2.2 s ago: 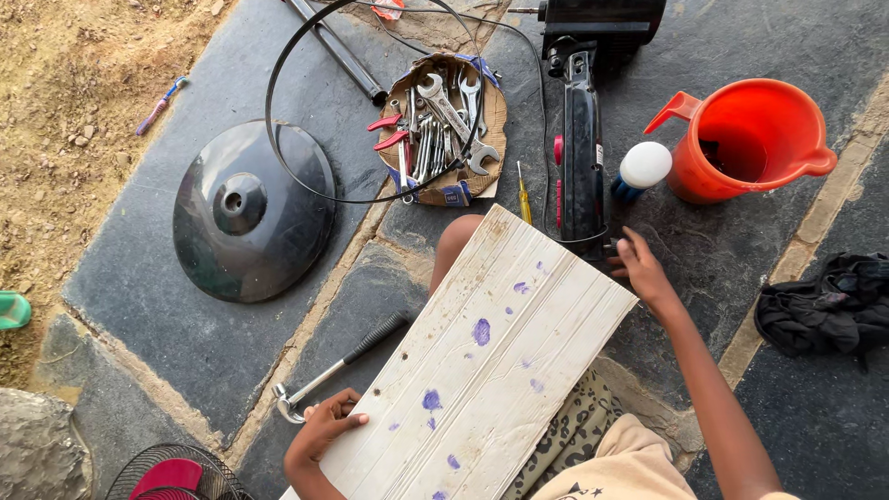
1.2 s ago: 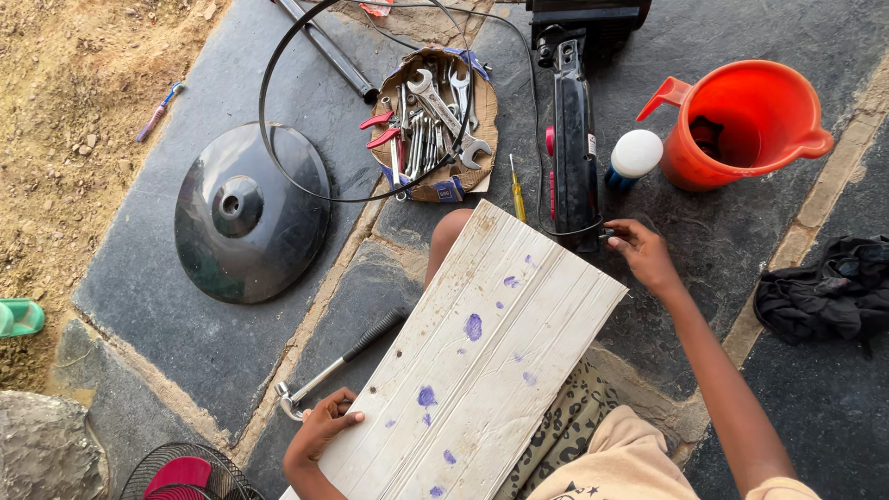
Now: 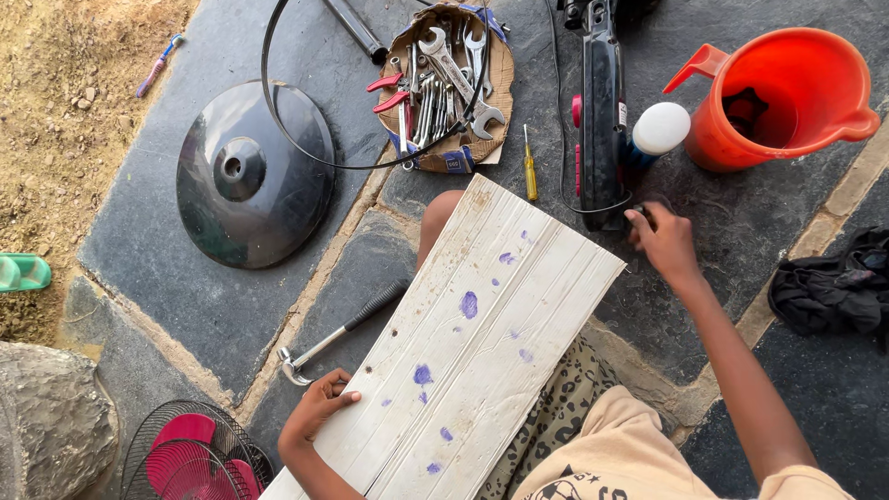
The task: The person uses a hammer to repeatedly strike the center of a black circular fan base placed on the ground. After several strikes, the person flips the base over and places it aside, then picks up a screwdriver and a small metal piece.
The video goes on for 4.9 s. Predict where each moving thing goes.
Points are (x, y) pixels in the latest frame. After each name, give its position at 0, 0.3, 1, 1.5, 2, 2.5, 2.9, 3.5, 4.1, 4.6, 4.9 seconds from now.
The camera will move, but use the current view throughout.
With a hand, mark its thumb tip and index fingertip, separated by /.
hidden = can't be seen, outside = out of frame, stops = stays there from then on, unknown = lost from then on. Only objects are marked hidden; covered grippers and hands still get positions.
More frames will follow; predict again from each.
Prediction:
yellow screwdriver: (529, 165) (529, 165) (529, 165) (529, 165) (529, 165) (529, 165) (516, 162) (667, 233) (667, 230) (685, 221) (674, 223)
black knob with bolt: (643, 214) (644, 213) hidden hidden (638, 246) hidden hidden hidden hidden hidden hidden
right hand: (636, 217)/(639, 215) (646, 209)/(646, 197) (650, 236)/(651, 196) (634, 240)/(645, 216) (641, 231)/(631, 213) (623, 221)/(615, 212) (512, 172)/(525, 159) (663, 257)/(676, 230) (676, 249)/(669, 220) (694, 237)/(686, 209) (678, 240)/(673, 215)

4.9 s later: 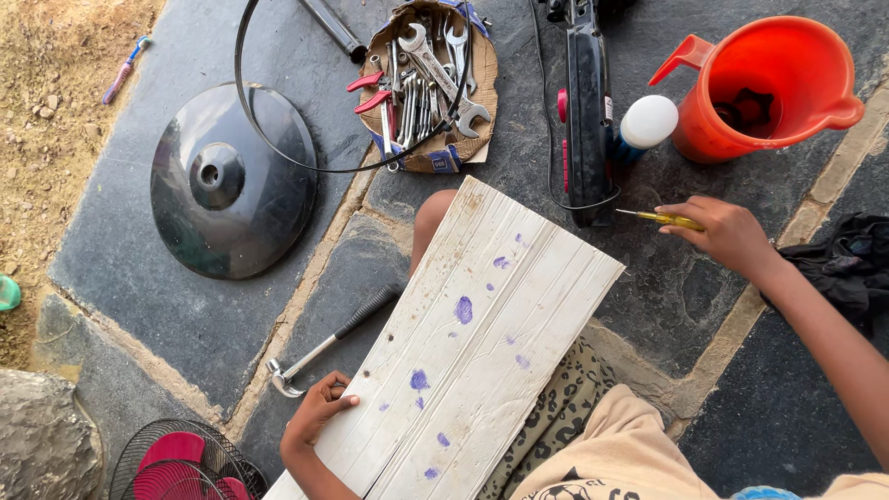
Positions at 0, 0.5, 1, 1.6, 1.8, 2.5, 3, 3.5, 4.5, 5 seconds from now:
yellow screwdriver: (663, 218) (657, 223) (669, 221) (607, 275) (607, 269) (589, 250) (601, 249) (596, 242) (607, 245) (607, 244)
left hand: (361, 399)/(353, 390) (362, 397)/(353, 388) (360, 400)/(352, 392) (356, 399)/(349, 391) (360, 370)/(336, 349) (409, 282)/(402, 301) stops
right hand: (666, 235)/(661, 210) (655, 237)/(647, 215) (672, 231)/(661, 218) (602, 291)/(606, 283) (594, 283)/(604, 261) (578, 278)/(579, 264) (585, 265)/(590, 247) (575, 253)/(581, 240) stops

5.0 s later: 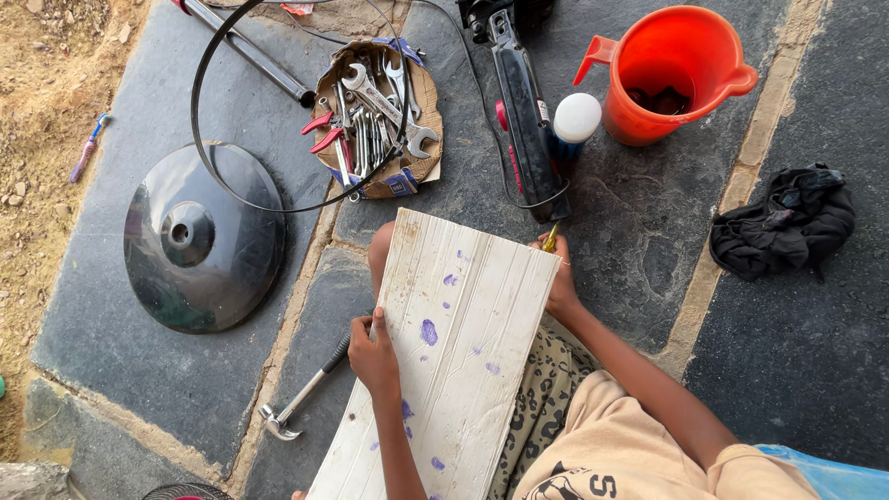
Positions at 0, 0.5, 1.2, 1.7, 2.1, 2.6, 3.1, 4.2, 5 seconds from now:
yellow screwdriver: (550, 242) (558, 250) (581, 302) (511, 349) (439, 380) (416, 466) stops
black knob with bolt: hidden hidden hidden hidden hidden (403, 350) (324, 376) (462, 315) (535, 311)
small metal nut: hidden hidden (581, 280) (459, 311) (339, 340) (325, 363) hidden hidden hidden
white panel with purple stains: (426, 394) (426, 397) (424, 426) (424, 426) (424, 426) (424, 426) (424, 426) (416, 419) (423, 415)
left hand: (379, 310)/(379, 327) (379, 311)/(379, 326) (506, 323)/(489, 282) (466, 315)/(467, 300) (345, 341)/(337, 322) (330, 369)/(323, 347) (300, 385)/(310, 370) (361, 323)/(353, 325) (528, 387)/(524, 388)
right hand: (533, 250)/(539, 241) (538, 272)/(543, 259) (568, 316)/(570, 301) (522, 363)/(513, 343) (463, 379)/(456, 362) (403, 365)/(383, 340) (326, 395)/(312, 369) (464, 324)/(468, 297) (534, 327)/(551, 301)

